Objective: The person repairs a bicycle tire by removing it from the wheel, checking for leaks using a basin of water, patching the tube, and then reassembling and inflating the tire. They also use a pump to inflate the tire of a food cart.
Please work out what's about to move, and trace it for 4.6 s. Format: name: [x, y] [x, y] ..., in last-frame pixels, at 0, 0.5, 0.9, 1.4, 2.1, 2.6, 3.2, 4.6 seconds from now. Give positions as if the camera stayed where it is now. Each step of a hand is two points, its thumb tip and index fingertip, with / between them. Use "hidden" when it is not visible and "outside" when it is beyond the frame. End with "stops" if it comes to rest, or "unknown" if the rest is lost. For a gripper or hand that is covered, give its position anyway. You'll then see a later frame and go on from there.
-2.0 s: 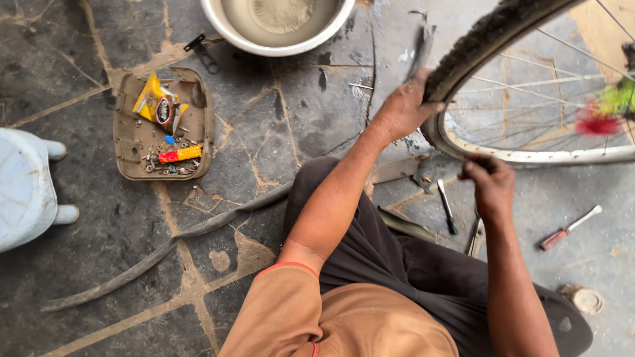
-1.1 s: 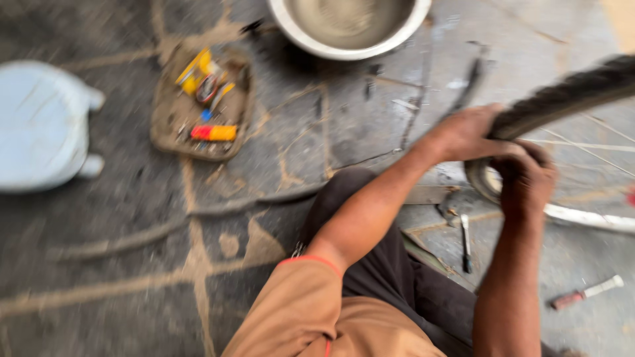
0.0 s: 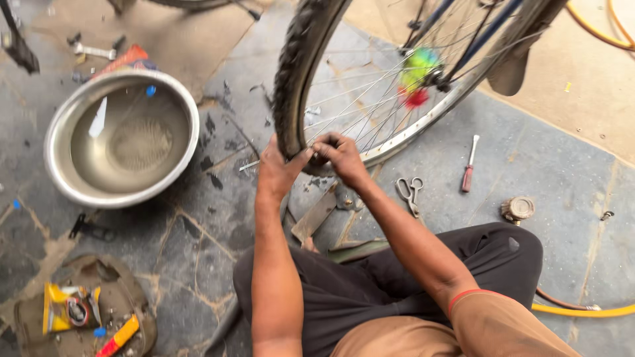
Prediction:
small metal valve pin: [315, 152] [314, 149] [315, 147] [318, 145] [330, 150] [322, 145] hidden hidden
left hand: [310, 150]/[295, 137] [313, 150]/[295, 138] [314, 148]/[296, 141] [312, 149]/[294, 144] [313, 149]/[297, 142] [307, 148]/[294, 140] [314, 143]/[296, 135] outside
right hand: [317, 145]/[314, 144] [315, 147]/[313, 144] [315, 142]/[314, 143] [332, 151]/[323, 141] [327, 151]/[321, 143] [333, 154]/[330, 143] [348, 161]/[341, 160] [383, 178]/[380, 181]

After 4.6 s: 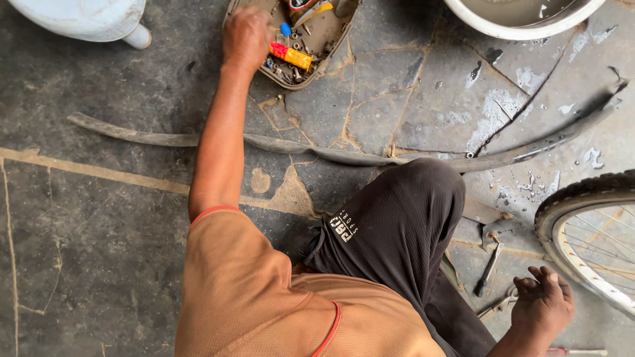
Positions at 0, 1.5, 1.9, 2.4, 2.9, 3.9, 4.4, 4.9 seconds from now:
round steel basin: [524, 8] [524, 8] [524, 8] [524, 8] [524, 8] outside outside outside
red and yellow glue tube: [290, 55] [303, 32] [304, 33] [304, 32] [315, 35] [310, 33] stops
left hand: [267, 23]/[264, 19] [299, 66]/[299, 66] [307, 60]/[299, 57] [302, 54]/[297, 55] [307, 48]/[302, 44] [480, 13]/[466, 29] [483, 4]/[481, 3] [466, 34]/[466, 41]
right hand: [553, 277]/[545, 274] [537, 266]/[532, 265] [525, 265]/[520, 262] [521, 263]/[517, 260] [509, 260]/[503, 256] [494, 279]/[495, 273] [481, 255]/[479, 248] [478, 254]/[475, 248]

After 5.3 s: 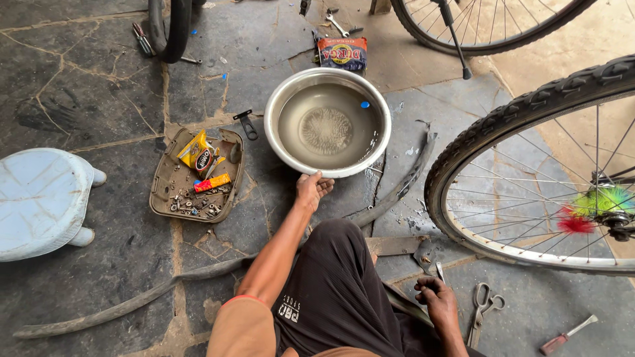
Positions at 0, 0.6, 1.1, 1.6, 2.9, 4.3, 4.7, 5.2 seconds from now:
round steel basin: [327, 123] [337, 144] stops
tiny rubber valve sleeve: hidden hidden hidden hidden [334, 140] [458, 258] [463, 265] hidden
left hand: [317, 172]/[323, 174] [332, 208]/[331, 218] [360, 175]/[354, 176] [361, 185]/[361, 185] [337, 138]/[337, 128] [455, 256]/[463, 257] [464, 259]/[463, 267] [472, 294]/[462, 287]
right hand: [424, 287]/[420, 281] [425, 283]/[421, 290] [430, 285]/[429, 287] [424, 282]/[423, 281] [425, 282]/[425, 280] [470, 271]/[475, 269] [477, 286]/[472, 279] [503, 284]/[490, 298]

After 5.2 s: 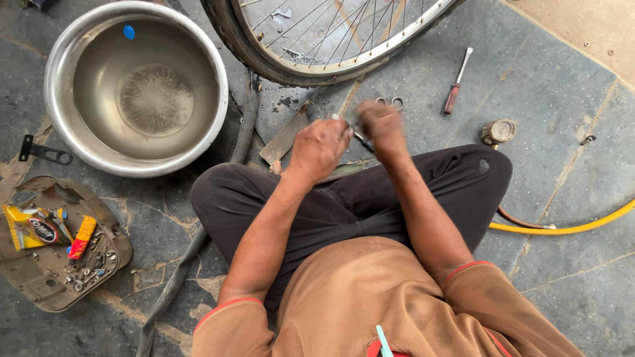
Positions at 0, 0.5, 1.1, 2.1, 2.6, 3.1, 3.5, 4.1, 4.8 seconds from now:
small metal valve pin: hidden hidden [385, 145] [358, 137] [368, 143] [354, 126] [308, 111] [251, 101] [360, 113]
left hand: [349, 133]/[340, 132] [371, 151]/[362, 146] [385, 148]/[370, 148] [359, 142]/[353, 140] [369, 152]/[356, 152] [354, 131]/[351, 132] [306, 120]/[306, 116] [245, 114]/[254, 106] [353, 119]/[352, 116]
right hand: [367, 100]/[367, 120] [373, 143]/[377, 154] [416, 105]/[399, 137] [404, 132]/[398, 118] [384, 131]/[378, 136] [364, 139]/[362, 138] [303, 119]/[306, 120] [214, 119]/[212, 117] [371, 106]/[368, 106]

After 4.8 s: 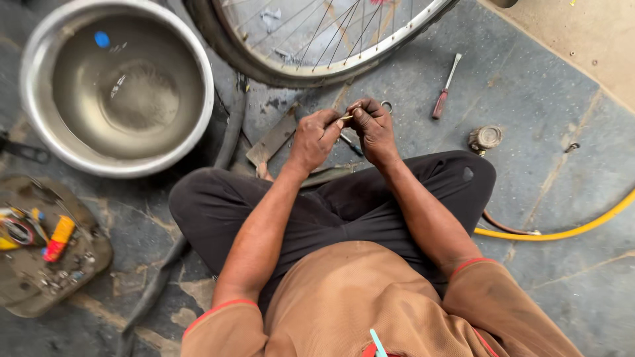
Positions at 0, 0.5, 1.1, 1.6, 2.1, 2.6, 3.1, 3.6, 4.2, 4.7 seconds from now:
small metal valve pin: [346, 117] [340, 118] [335, 127] [334, 138] [366, 156] [368, 161] [374, 155] [373, 169] [371, 190] [372, 174]
tiny rubber valve sleeve: [341, 119] [335, 121] [332, 130] [331, 138] [362, 157] [364, 163] hidden hidden [366, 191] [366, 175]
left hand: [339, 122]/[338, 120] [334, 121]/[334, 121] [334, 131]/[328, 133] [330, 136]/[338, 146] [364, 159]/[367, 165] [363, 165]/[359, 176] [367, 174]/[360, 170] [366, 183]/[361, 182] [362, 190]/[363, 206] [363, 187]/[353, 185]
right hand: [358, 110]/[355, 110] [350, 115]/[346, 113] [341, 126]/[339, 125] [341, 138]/[340, 135] [369, 157]/[373, 157] [378, 168]/[382, 159] [376, 155]/[373, 165] [371, 156]/[372, 162] [380, 186]/[376, 181] [382, 177]/[374, 177]

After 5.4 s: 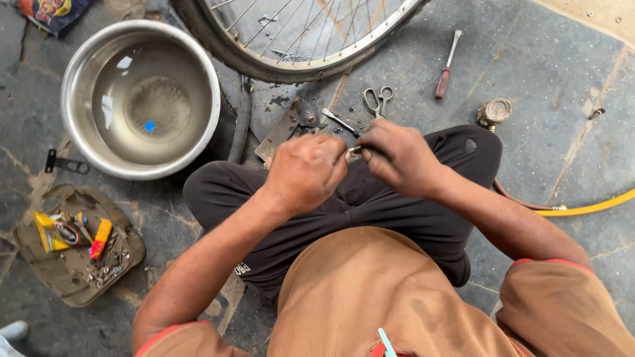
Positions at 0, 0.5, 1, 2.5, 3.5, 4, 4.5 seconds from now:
small metal valve pin: [354, 150] [357, 160] [358, 153] [359, 153] [350, 141] [352, 152] [350, 132]
tiny rubber valve sleeve: [349, 152] [355, 164] [354, 155] [353, 155] [345, 143] [348, 153] [345, 134]
left hand: [348, 156]/[339, 157] [354, 168]/[349, 173] [352, 159]/[347, 160] [348, 155]/[346, 165] [341, 144]/[340, 157] [345, 152]/[346, 171] [340, 140]/[334, 137]
right hand: [365, 153]/[360, 153] [367, 173]/[368, 163] [370, 155]/[366, 145] [378, 159]/[369, 143] [363, 143]/[358, 136] [362, 157]/[360, 149] [362, 131]/[356, 142]

